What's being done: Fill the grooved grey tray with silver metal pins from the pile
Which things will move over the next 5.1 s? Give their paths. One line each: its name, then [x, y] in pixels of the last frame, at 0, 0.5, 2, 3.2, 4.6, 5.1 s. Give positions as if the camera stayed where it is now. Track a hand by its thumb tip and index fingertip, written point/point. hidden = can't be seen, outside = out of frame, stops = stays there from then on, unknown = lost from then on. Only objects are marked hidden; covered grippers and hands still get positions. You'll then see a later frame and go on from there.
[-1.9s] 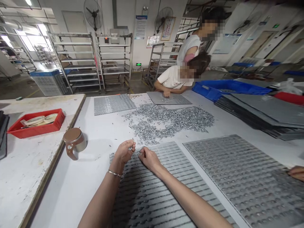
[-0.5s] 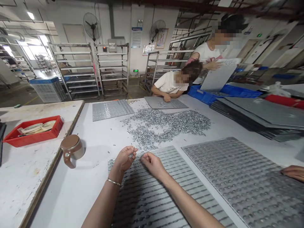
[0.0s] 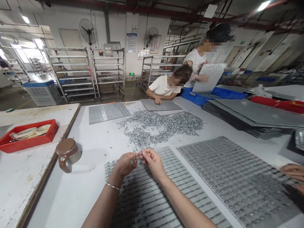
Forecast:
handful of silver metal pins: [133, 161] [123, 154] [125, 154] [125, 155] [131, 159] [132, 160]
left hand: [137, 152]/[136, 154] [125, 146]/[124, 146] [127, 149]/[126, 145] [127, 150]/[125, 146] [137, 153]/[135, 151] [138, 155]/[136, 154]
right hand: [142, 152]/[141, 153] [139, 170]/[137, 171] [143, 169]/[144, 170] [141, 173]/[138, 173] [143, 159]/[142, 161] [143, 164]/[145, 168]

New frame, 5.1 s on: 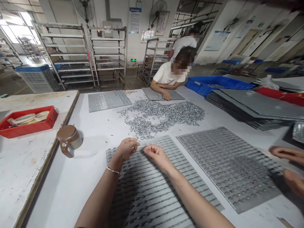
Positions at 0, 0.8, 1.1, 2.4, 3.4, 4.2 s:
handful of silver metal pins: [133, 148] [127, 148] [136, 173] [128, 166] hidden [123, 169]
left hand: [139, 142]/[136, 141] [133, 140]/[131, 141] [142, 162]/[138, 165] [122, 154]/[132, 157] [148, 173]/[147, 173] [127, 158]/[126, 159]
right hand: [143, 151]/[144, 154] [141, 157]/[143, 158] [142, 165]/[142, 168] [143, 163]/[142, 165] [144, 167]/[147, 173] [146, 165]/[146, 170]

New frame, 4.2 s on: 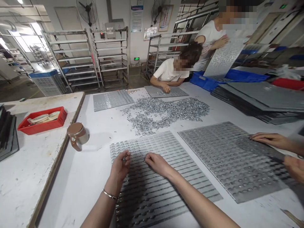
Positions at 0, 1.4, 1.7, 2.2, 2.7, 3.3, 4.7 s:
handful of silver metal pins: [125, 160] [129, 162] [132, 164] [139, 168] [143, 171] [140, 174] [132, 167]
left hand: [129, 151]/[128, 152] [131, 156]/[130, 155] [133, 156]/[133, 155] [141, 159]/[146, 158] [146, 162]/[148, 166] [148, 165]/[143, 171] [139, 158]/[137, 159]
right hand: [147, 158]/[147, 163] [150, 162]/[148, 164] [146, 164]/[146, 167] [150, 160]/[147, 160] [149, 164]/[146, 165] [148, 166]/[147, 169] [149, 167]/[148, 169]

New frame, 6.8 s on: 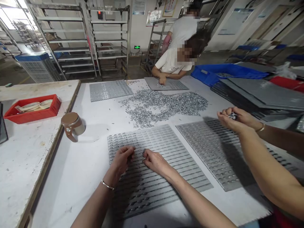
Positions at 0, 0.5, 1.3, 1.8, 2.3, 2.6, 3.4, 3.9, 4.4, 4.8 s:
handful of silver metal pins: [129, 158] [137, 164] [137, 156] [140, 161] [139, 165] [139, 166] [128, 155] [130, 157] [138, 165] [139, 166]
left hand: [135, 148]/[135, 150] [146, 157]/[142, 158] [130, 142]/[139, 145] [134, 146]/[146, 149] [147, 158]/[143, 162] [147, 158]/[143, 162] [132, 144]/[130, 146] [135, 147]/[133, 148] [147, 160]/[143, 158] [147, 160]/[144, 158]
right hand: [145, 161]/[144, 159] [145, 156]/[147, 162] [148, 157]/[146, 159] [144, 163]/[139, 163] [147, 160]/[146, 160] [149, 165]/[146, 162] [155, 172]/[151, 174] [148, 169]/[148, 174] [149, 161]/[147, 160] [154, 158]/[153, 161]

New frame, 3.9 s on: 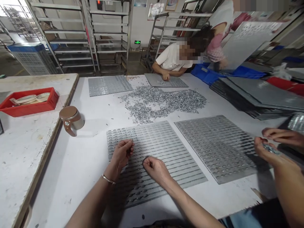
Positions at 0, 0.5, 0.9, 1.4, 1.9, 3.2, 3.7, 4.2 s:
handful of silver metal pins: [129, 151] [136, 158] [137, 160] [132, 153] [139, 153] [130, 152] [134, 153] hidden
left hand: [134, 142]/[132, 142] [145, 153]/[142, 152] [146, 154]/[143, 152] [137, 147]/[134, 144] [132, 138]/[142, 142] [131, 145]/[130, 142] [135, 148]/[135, 143] [132, 139]/[142, 141]
right hand: [145, 163]/[145, 168] [147, 155]/[146, 154] [152, 152]/[152, 155] [147, 168]/[148, 172] [148, 160]/[148, 161] [147, 171]/[147, 174] [149, 170]/[149, 174] [149, 161]/[149, 162]

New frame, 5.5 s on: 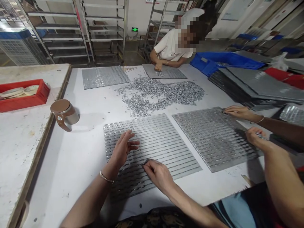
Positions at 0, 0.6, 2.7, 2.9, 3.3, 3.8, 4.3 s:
handful of silver metal pins: hidden hidden hidden hidden [155, 183] [134, 172] [128, 171]
left hand: [129, 132]/[132, 131] [116, 128]/[117, 130] unknown
right hand: [145, 164]/[147, 171] [153, 120]/[153, 121] [160, 186]/[156, 187] [163, 192]/[157, 191] [160, 176]/[152, 173] [165, 169]/[163, 169] [152, 173]/[150, 175]

